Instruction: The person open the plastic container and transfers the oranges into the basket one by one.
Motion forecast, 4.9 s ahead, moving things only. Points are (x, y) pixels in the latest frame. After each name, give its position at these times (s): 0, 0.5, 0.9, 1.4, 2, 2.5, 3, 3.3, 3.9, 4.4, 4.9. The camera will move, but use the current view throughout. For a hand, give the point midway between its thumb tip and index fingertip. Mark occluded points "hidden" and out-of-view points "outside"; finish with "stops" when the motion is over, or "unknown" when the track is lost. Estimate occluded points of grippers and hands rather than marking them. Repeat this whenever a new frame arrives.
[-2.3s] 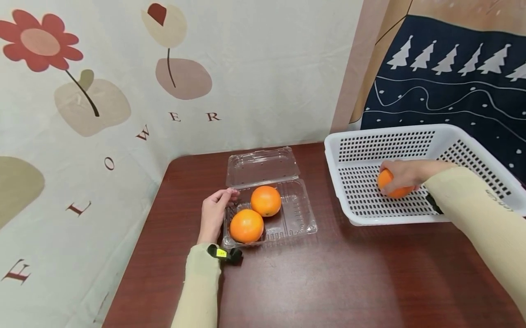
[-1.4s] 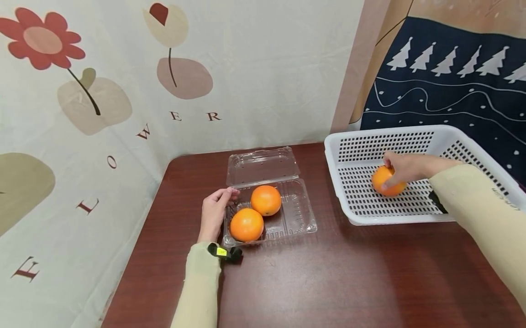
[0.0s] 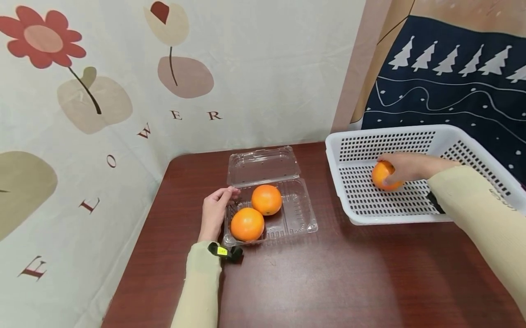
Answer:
right hand: (373, 174) (372, 171) (372, 172) (374, 171) (379, 159) (373, 146) (359, 151) (352, 157) (344, 164) (332, 167) (324, 172)

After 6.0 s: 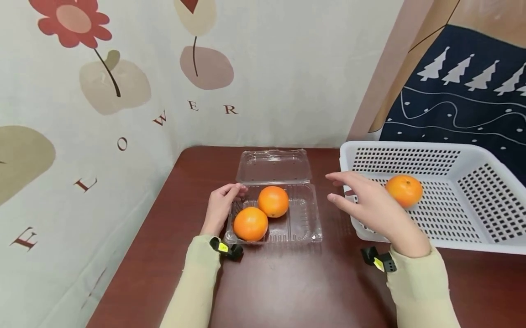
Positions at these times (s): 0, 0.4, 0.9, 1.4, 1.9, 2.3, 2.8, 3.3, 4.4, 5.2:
right hand: (322, 187) (311, 191) (293, 201) (280, 210) (271, 210) (269, 208) (266, 212) (263, 212) (265, 208) (268, 206)

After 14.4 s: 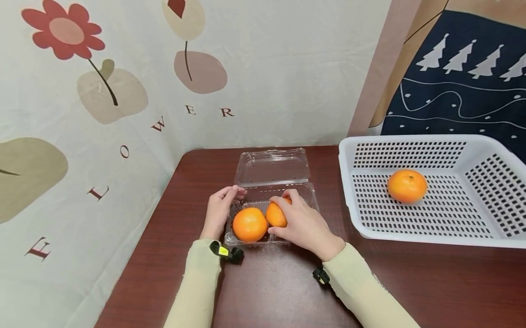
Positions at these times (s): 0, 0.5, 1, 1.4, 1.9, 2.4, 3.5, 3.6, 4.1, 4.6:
right hand: (262, 216) (266, 212) (265, 210) (265, 208) (266, 205) (264, 205) (263, 211) stops

